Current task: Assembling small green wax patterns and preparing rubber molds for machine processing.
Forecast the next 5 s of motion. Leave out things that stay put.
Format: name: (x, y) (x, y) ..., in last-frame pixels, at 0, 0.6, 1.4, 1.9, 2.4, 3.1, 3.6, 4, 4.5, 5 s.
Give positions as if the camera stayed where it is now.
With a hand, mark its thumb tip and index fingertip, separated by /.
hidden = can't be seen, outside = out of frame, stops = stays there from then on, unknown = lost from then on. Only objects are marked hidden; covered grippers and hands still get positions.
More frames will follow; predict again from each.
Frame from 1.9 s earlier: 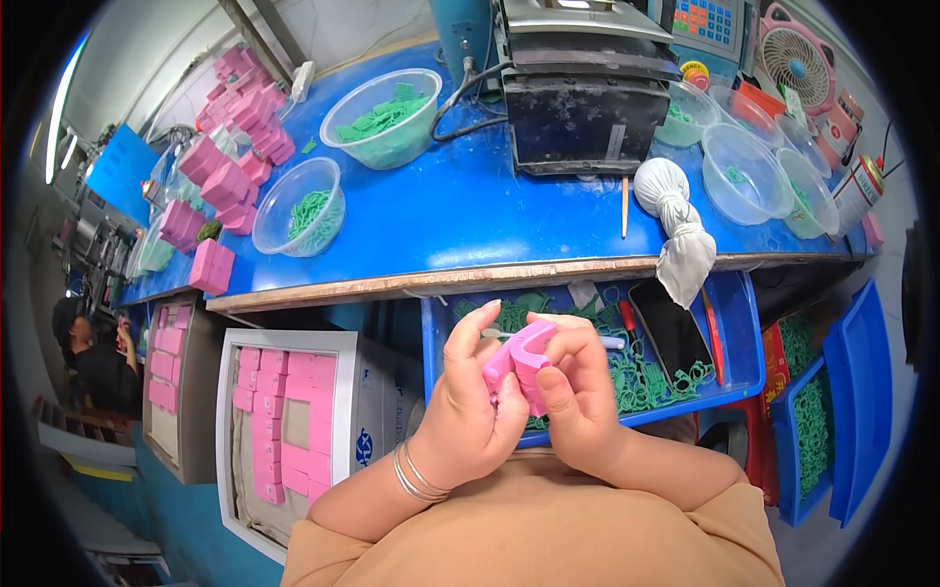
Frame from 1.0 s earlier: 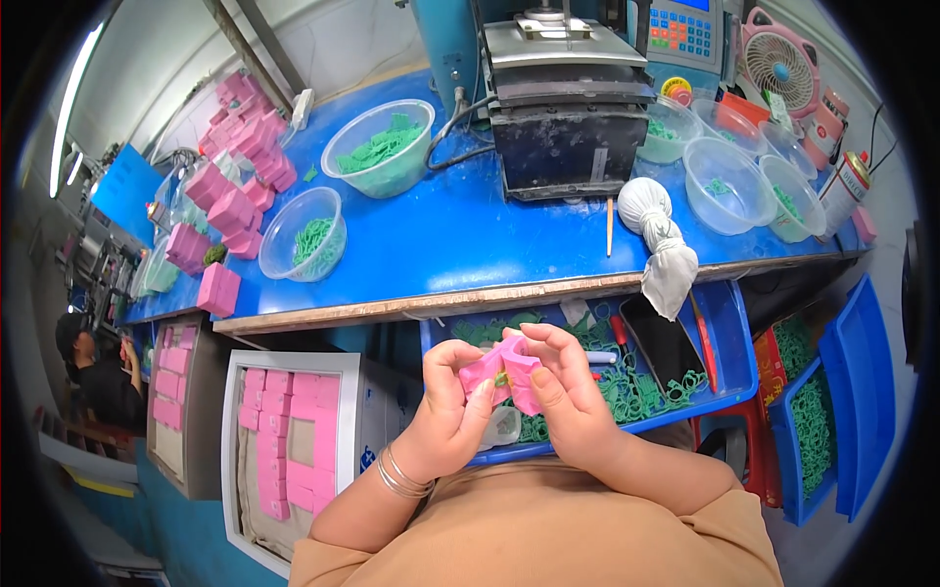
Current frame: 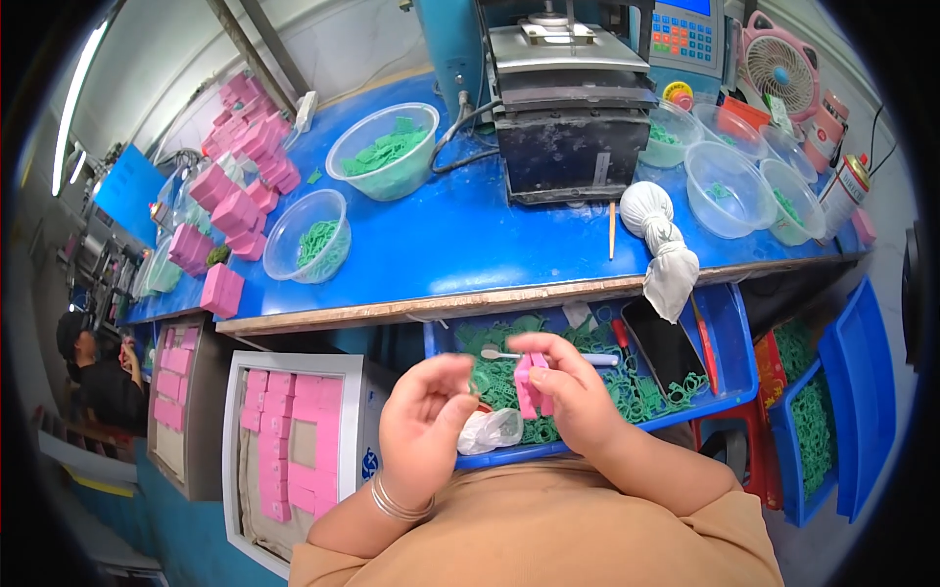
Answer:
pink rubber mold: (533, 384) (539, 455) (556, 424) (506, 384) (519, 419) (479, 375) (473, 381) (458, 383) (457, 372) (417, 313)
clear plastic plate: (573, 107) (573, 107) (573, 107) (573, 107) (573, 107) (573, 107) (565, 100) (564, 104) (563, 106) (573, 287)
small green wax pattern: (479, 402) (486, 384) hidden hidden hidden hidden hidden hidden hidden hidden
left hand: (476, 400)/(465, 384) (499, 391)/(497, 382) (316, 267)/(301, 254) (514, 413)/(488, 379) (512, 433)/(516, 408) (510, 419)/(482, 324) (470, 417)/(504, 336) (428, 402)/(505, 354) (442, 381)/(495, 349) (483, 370)/(377, 256)
right hand: (539, 365)/(524, 338) (510, 400)/(508, 405) (545, 349)/(533, 396) (553, 334)/(503, 362) (514, 439)/(547, 417) (613, 154)/(577, 170) (618, 84)/(581, 98) (620, 87)/(576, 106) (618, 90)/(584, 112) (661, 351)/(600, 280)

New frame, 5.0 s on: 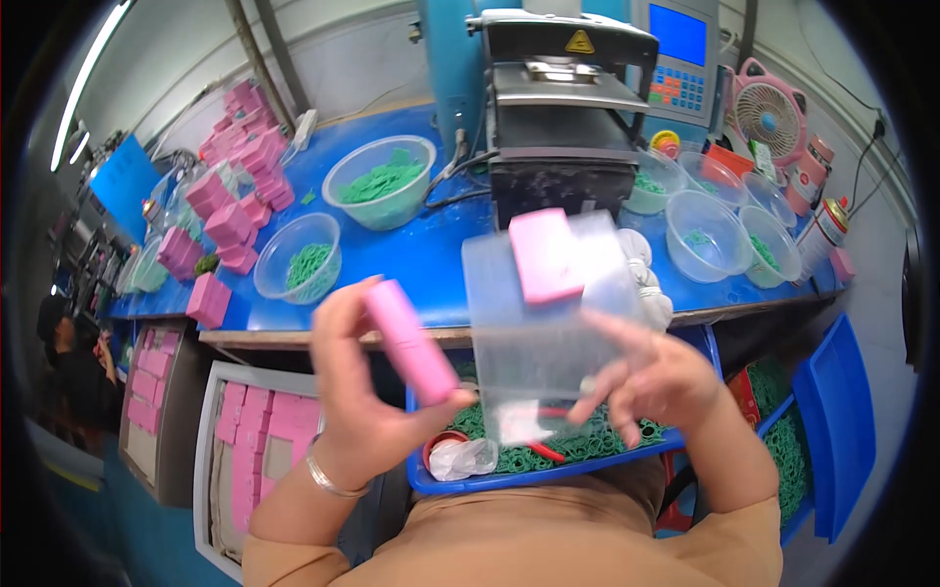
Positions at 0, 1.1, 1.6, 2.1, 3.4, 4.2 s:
pink rubber mold: (410, 342) (524, 412) (575, 231) (572, 114) hidden hidden
pink rubber mold: (545, 255) (421, 288) (427, 284) (431, 290) (275, 453) (282, 445)
pink rubber mold: (275, 489) (275, 489) (275, 489) (275, 489) hidden (287, 514)
clear plastic plate: (555, 326) (524, 414) (566, 314) (584, 160) hidden hidden
left hand: (468, 398)/(376, 285) (511, 448)/(530, 436) (446, 305)/(413, 264) (445, 308)/(418, 275) (299, 461)/(280, 456) (290, 506)/(267, 479)
right hand: (634, 386)/(580, 320) (544, 476)/(516, 443) (658, 386)/(588, 327) (663, 178)/(604, 161) (666, 152)/(651, 159) (648, 210)/(632, 241)

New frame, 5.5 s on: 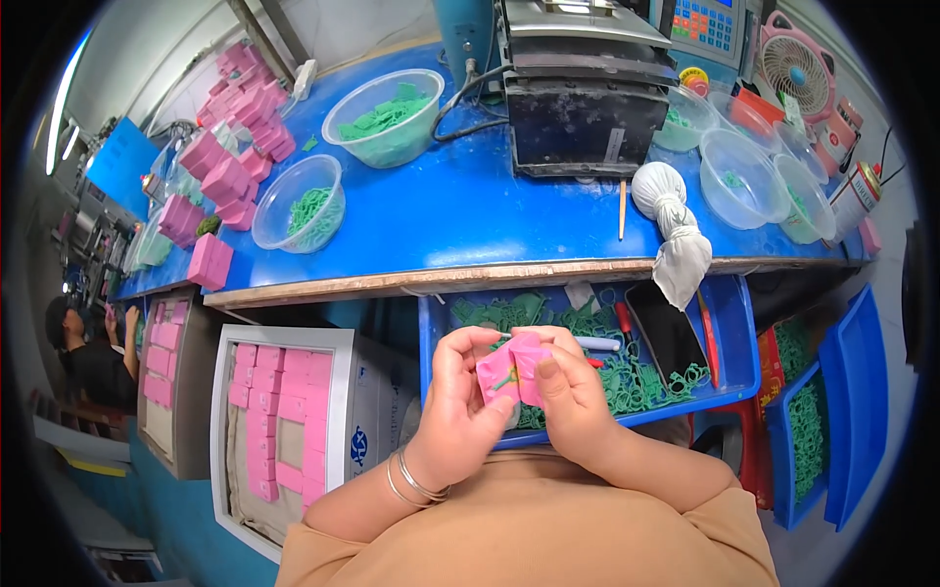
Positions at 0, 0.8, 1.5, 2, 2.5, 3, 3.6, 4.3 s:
pink rubber mold: (513, 370) (519, 388) (528, 365) (515, 367) (523, 362) (522, 357) (524, 357) (539, 452)
small green wax pattern: (505, 380) hidden hidden (509, 374) (505, 368) (502, 359) (503, 363) (479, 360)
left hand: (512, 392)/(491, 323) (527, 410)/(496, 379) (525, 421)/(510, 341) (503, 387)/(489, 334) (489, 387)/(473, 337) (480, 378)/(478, 364) (482, 373)/(479, 364) (479, 369)/(486, 359)
right hand: (539, 366)/(512, 353) (531, 397)/(532, 368) (536, 352)/(522, 364) (547, 355)/(549, 363) (586, 320)/(550, 338) (567, 336)/(547, 344) (569, 333)/(550, 332) (496, 390)/(494, 395)

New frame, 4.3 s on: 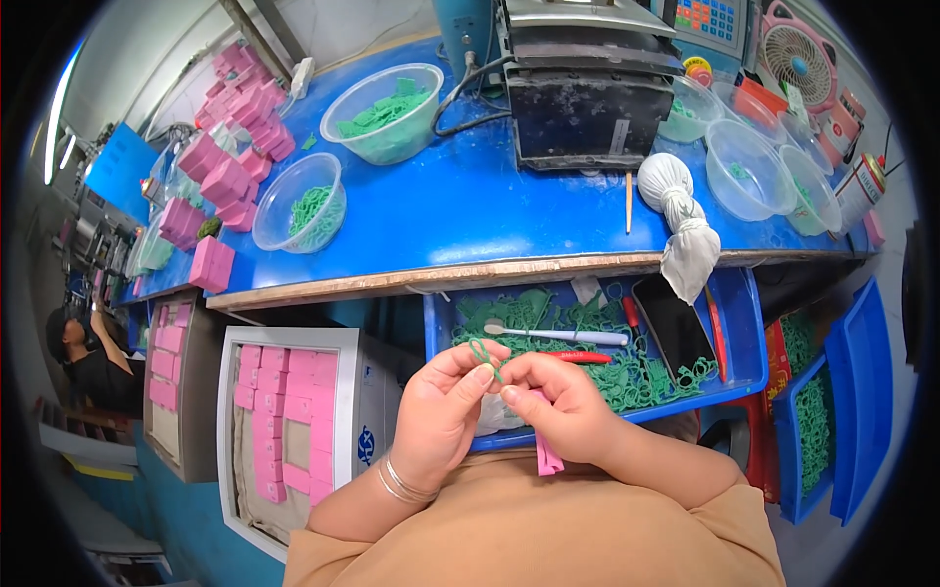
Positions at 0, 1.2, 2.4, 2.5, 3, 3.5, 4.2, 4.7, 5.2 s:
pink rubber mold: (548, 451) (548, 453) (573, 456) (573, 456) (572, 456) (573, 458) (574, 454) (583, 418) (523, 412)
small green wax pattern: (486, 360) (493, 374) (519, 409) (520, 409) (525, 407) (528, 405) (500, 399) hidden hidden
left hand: (486, 369)/(493, 358) (506, 393)/(504, 374) (507, 425)/(517, 401) (507, 425)/(517, 401) (506, 426)/(516, 402) (505, 422)/(513, 401) (482, 400)/(489, 383) (383, 280)/(355, 240) (507, 410)/(510, 385)
right hand: (504, 390)/(502, 394) (516, 391)/(512, 404) (537, 391)/(548, 429) (538, 390)/(546, 426) (545, 389)/(549, 423) (552, 390)/(551, 420) (556, 387)/(554, 414) (589, 327)/(573, 373) (533, 425)/(529, 401)

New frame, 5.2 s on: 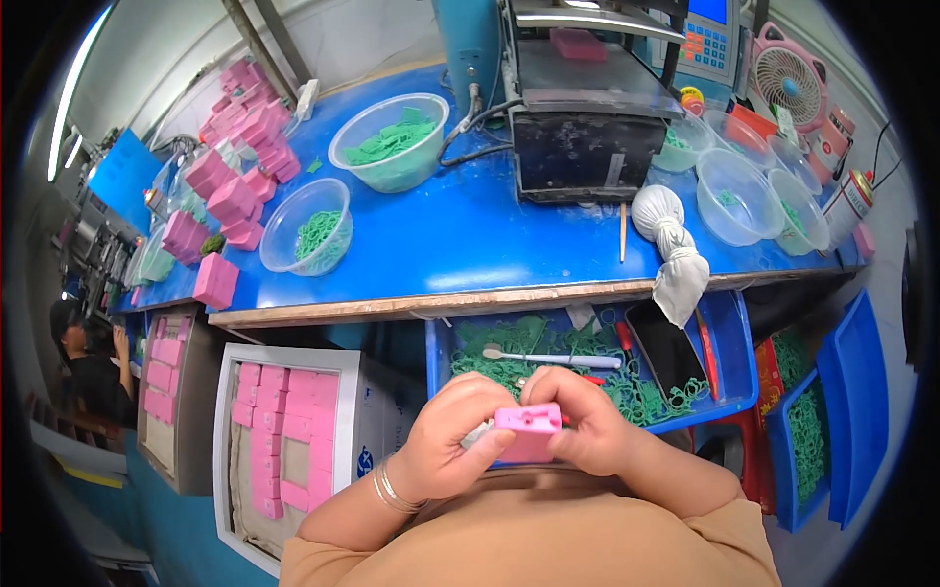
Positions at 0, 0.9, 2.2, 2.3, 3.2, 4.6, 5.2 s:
pink rubber mold: (579, 45) (579, 45) (579, 45) (579, 45) (483, 242) (264, 418) (296, 442)
pink rubber mold: (526, 431) (482, 395) (555, 337) (564, 364) (608, 176) hidden hidden
clear plastic plate: (592, 81) (592, 81) (557, 365) (556, 372) (610, 272) hidden hidden
left hand: (511, 429)/(513, 406) (519, 440)/(476, 336) (552, 387)/(561, 330) (558, 413)/(564, 367) (498, 264)/(455, 214) (288, 430)/(252, 398) (289, 486)/(291, 470)
right hand: (536, 443)/(531, 421) (633, 140)/(585, 160) (582, 439)/(542, 394) (574, 444)/(541, 407) (709, 338)/(629, 283) (697, 102)/(676, 101) (697, 106)/(680, 92)

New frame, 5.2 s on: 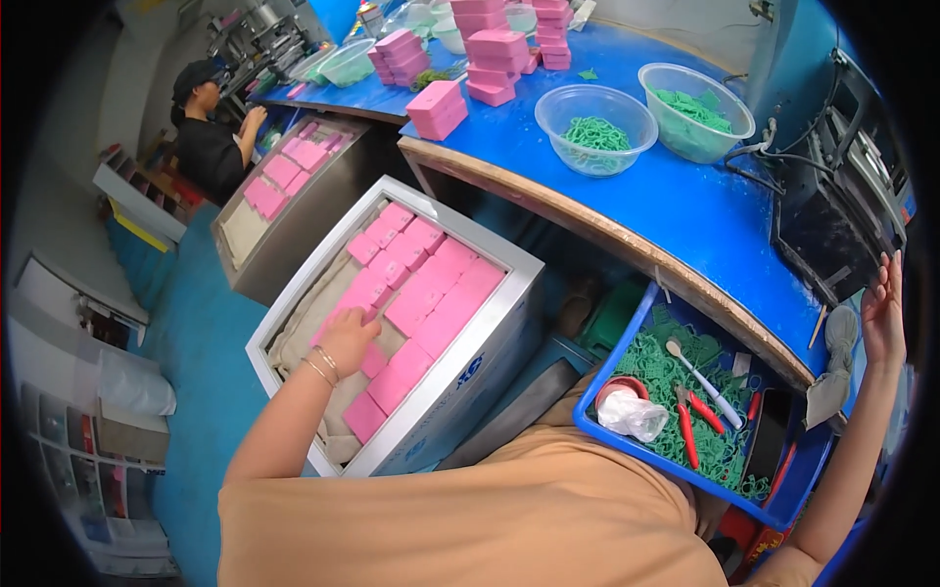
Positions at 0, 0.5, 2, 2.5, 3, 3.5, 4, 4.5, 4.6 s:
pink rubber mold: (372, 360) (474, 323) (726, 377) (709, 382) (708, 392) (697, 396) (726, 388) (770, 266) (770, 266)
small green wax pattern: hidden hidden (711, 369) (694, 380) (702, 394) (694, 401) (750, 394) (774, 391) (764, 398)
left hand: (361, 345)/(374, 331) (459, 347)/(477, 299) (701, 310)/(720, 344) (681, 320)/(693, 334) (682, 330)/(691, 328) (674, 334)/(680, 333) (715, 343)/(708, 331) (770, 355)/(761, 306) (768, 407)/(761, 377)
right hand: (890, 270)/(885, 249) (792, 368)/(776, 377) (714, 397)/(749, 349) (703, 417)/(715, 398) (699, 428)/(714, 412) (691, 435)/(703, 418) (768, 413)/(769, 414) (788, 405)/(788, 409) (778, 410)/(780, 413)

